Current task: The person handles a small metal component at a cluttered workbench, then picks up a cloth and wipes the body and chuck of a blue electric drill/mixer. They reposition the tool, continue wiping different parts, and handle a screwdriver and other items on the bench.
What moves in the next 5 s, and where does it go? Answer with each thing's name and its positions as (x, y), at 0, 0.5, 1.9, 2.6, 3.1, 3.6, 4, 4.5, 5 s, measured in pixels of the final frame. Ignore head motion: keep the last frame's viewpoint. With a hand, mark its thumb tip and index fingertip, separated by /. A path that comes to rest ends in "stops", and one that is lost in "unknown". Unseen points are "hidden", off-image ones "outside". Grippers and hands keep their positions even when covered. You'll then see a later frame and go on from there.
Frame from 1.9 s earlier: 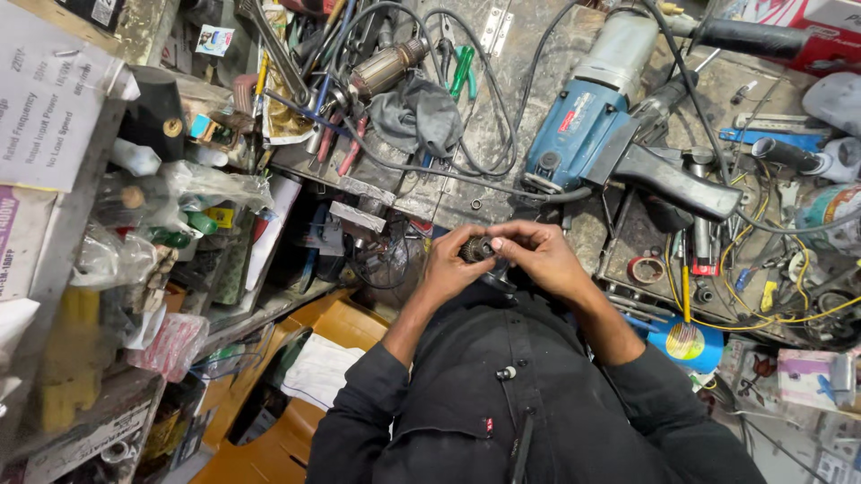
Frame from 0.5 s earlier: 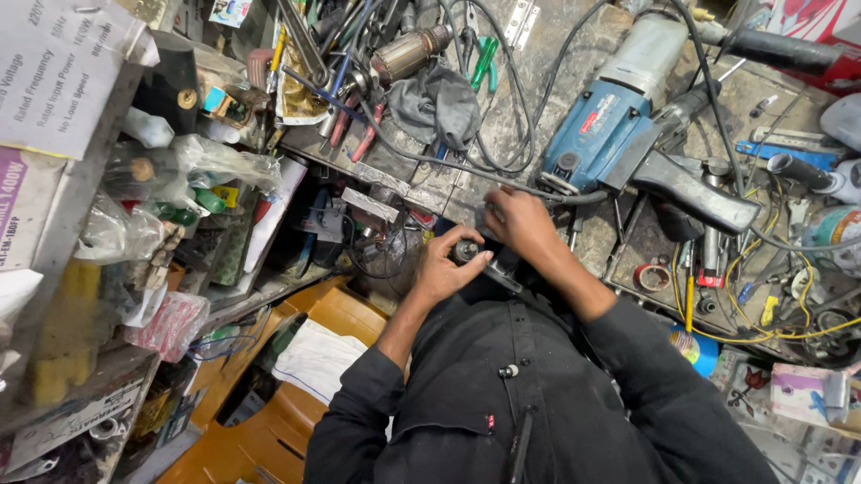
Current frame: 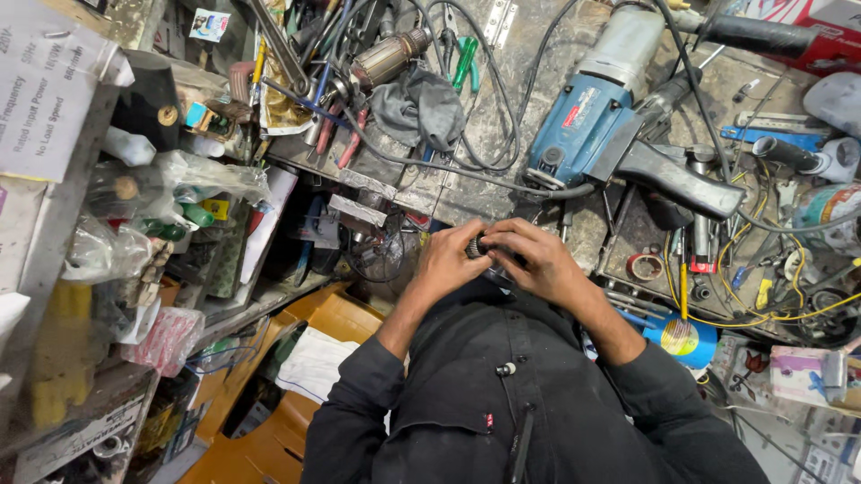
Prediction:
small metal gear and shaft assembly: (478, 247) (496, 246) (514, 242) (519, 243) (528, 243) (536, 242) (540, 243) (545, 245) (554, 244)
left hand: (490, 255)/(482, 232) (504, 249)/(496, 227) (531, 252)/(516, 221) (530, 254)/(522, 224) (537, 265)/(529, 222) (541, 262)/(536, 232) (541, 258)/(543, 240) (543, 263)/(544, 241) (559, 261)/(558, 228)
right hand: (492, 256)/(486, 240) (507, 250)/(507, 232) (527, 253)/(528, 233) (532, 253)/(530, 235) (548, 252)/(544, 243) (558, 249)/(561, 221) (559, 254)/(561, 238) (561, 251)/(561, 233) (571, 239)/(570, 228)

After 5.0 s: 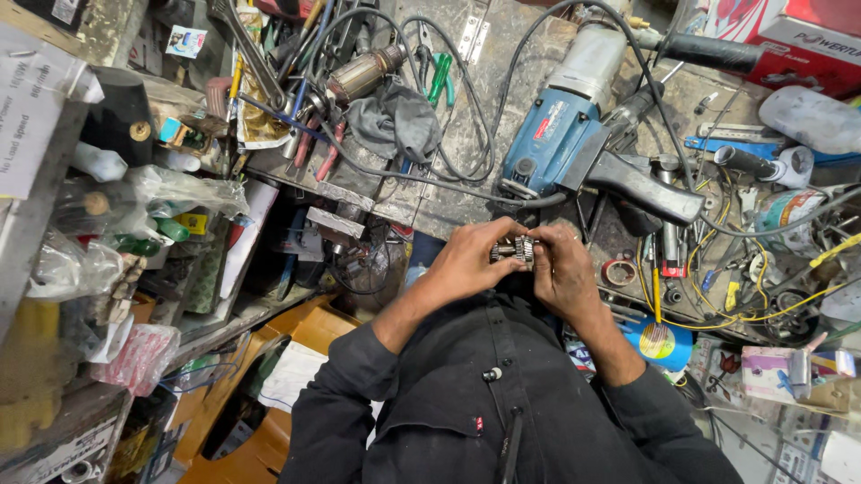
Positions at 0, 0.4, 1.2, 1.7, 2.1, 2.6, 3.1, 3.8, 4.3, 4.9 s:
small metal gear and shaft assembly: (519, 249) (531, 249) (541, 248) (546, 246) (552, 248) (562, 245) (557, 250) (582, 252) (592, 250) (588, 259)
left hand: (524, 265)/(522, 233) (521, 266)/(527, 240) (535, 265)/(538, 234) (535, 260)/(547, 236) (540, 264)/(543, 235) (553, 250)/(562, 236) (549, 268)/(547, 238) (561, 263)/(580, 242) (585, 263)/(604, 243) (577, 273)/(588, 244)
right hand: (535, 244)/(534, 234) (549, 229)/(548, 221) (552, 237)/(559, 245) (558, 237)/(562, 247) (565, 248)/(569, 243) (575, 237)/(570, 243) (568, 257)/(578, 246) (587, 256)/(592, 244) (597, 245)/(587, 269) (598, 262)/(607, 260)

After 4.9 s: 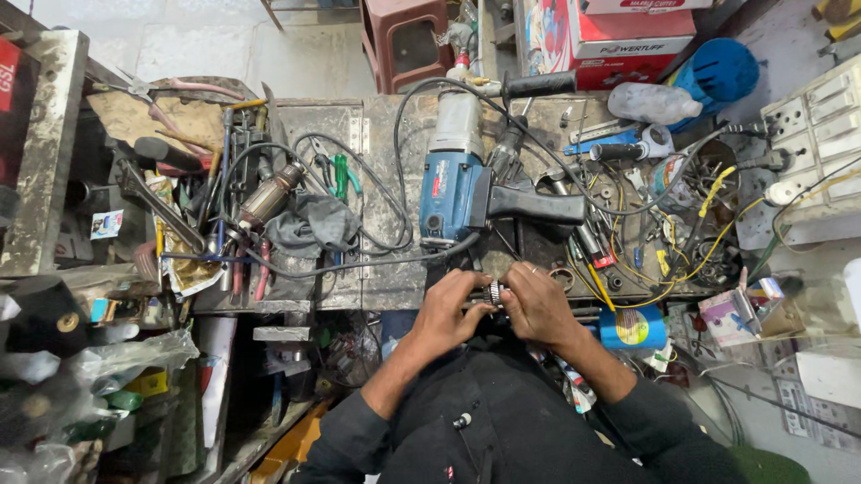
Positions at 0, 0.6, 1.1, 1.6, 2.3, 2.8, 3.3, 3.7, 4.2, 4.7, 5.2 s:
small metal gear and shaft assembly: (494, 292) (501, 284) (495, 284) (498, 271) (480, 286) (483, 285) (491, 275) (483, 287) (488, 288) (482, 289) (618, 245)
left hand: (490, 307)/(486, 280) (485, 298)/(493, 279) (488, 299)/(486, 274) (486, 285)/(490, 268) (484, 299)/(475, 276) (480, 299)/(477, 279) (484, 294)/(480, 288) (484, 301)/(478, 280) (482, 308)/(481, 296) (475, 300)/(471, 280) (451, 273)/(432, 243)
right hand: (501, 291)/(511, 286) (513, 265)/(510, 294) (503, 286)/(508, 274) (508, 265)/(497, 265) (492, 287)/(496, 273) (492, 280)/(499, 275) (505, 261)/(502, 286) (497, 283)/(504, 280) (503, 278)/(505, 288) (483, 297)/(486, 270) (601, 248)/(625, 235)

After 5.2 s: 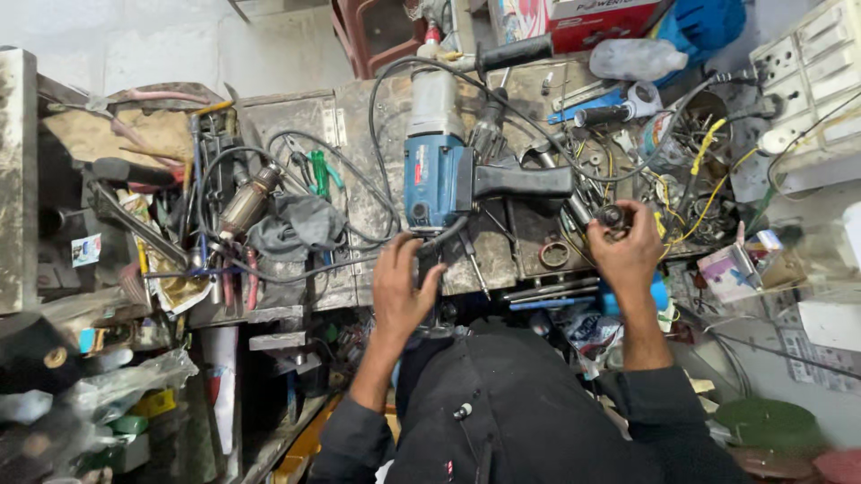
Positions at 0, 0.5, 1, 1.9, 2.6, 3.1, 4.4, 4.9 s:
small metal gear and shaft assembly: (612, 219) (629, 204) (633, 207) (641, 213) stops
grey cloth: (300, 226) (319, 221) (353, 215) (494, 235) (507, 201) (472, 247) (438, 260) (438, 240)
left hand: (442, 266)/(419, 238) (335, 226)/(291, 199) (317, 213)/(320, 230) (445, 228)/(478, 236) (389, 264)/(474, 223) (469, 244)/(466, 212) (437, 236)/(438, 249) (442, 242)/(440, 225)
right hand: (596, 222)/(619, 206) (633, 212)/(634, 194) (618, 210)/(622, 204) (456, 255)/(446, 233) (547, 172)/(513, 166) (469, 247)/(434, 223) (475, 281)/(415, 295) (434, 291)/(429, 275)

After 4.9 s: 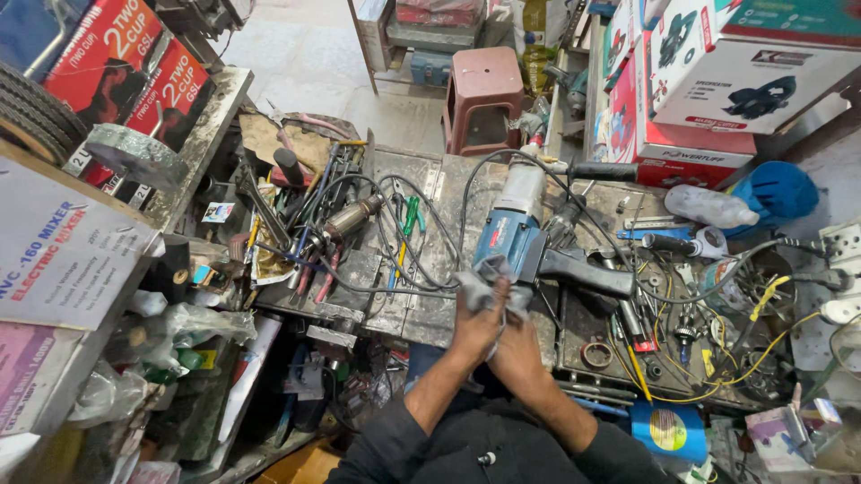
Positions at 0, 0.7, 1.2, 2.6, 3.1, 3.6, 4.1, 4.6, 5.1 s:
grey cloth: (492, 292) (447, 284) (561, 290) (540, 345) (541, 317) (561, 289) (519, 197) (511, 196) (504, 183)
left hand: (506, 281)/(506, 270) (380, 277)/(465, 254) (543, 355)/(535, 321) (544, 345)/(554, 328) (536, 306)/(530, 292) (558, 311)/(558, 290) (544, 207)/(542, 180) (537, 213)/(542, 188) (535, 197)/(520, 166)
right hand: (478, 331)/(478, 315) (524, 304)/(499, 272) (614, 265)/(570, 254) (494, 360)/(493, 308) (572, 305)/(518, 306) (595, 274)/(521, 268) (550, 256)/(573, 237) (548, 246)/(562, 237) (551, 248)/(565, 239)

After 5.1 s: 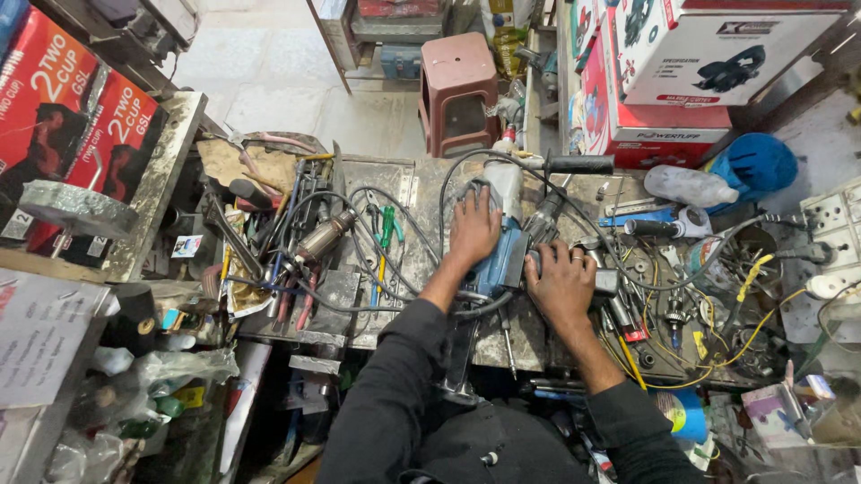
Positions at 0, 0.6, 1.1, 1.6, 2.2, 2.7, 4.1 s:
grey cloth: (472, 196) (486, 166) (494, 240) (534, 283) (507, 295) (533, 277) hidden
blue electric drill mixer: (498, 246) (498, 246) (498, 246) (498, 246) (498, 246) (498, 246) (476, 231)
left hand: (506, 209)/(487, 177) (510, 173)/(504, 144) (488, 273)/(501, 259) (533, 330)/(544, 286) (519, 321)/(510, 286) (533, 294)/(529, 240) (523, 250)/(512, 216)
right hand: (528, 260)/(541, 249) (528, 252)/(541, 241) (534, 252)/(543, 235) (553, 294)/(557, 276) (547, 305)/(499, 297) (614, 254)/(606, 244) (599, 227)/(591, 230)

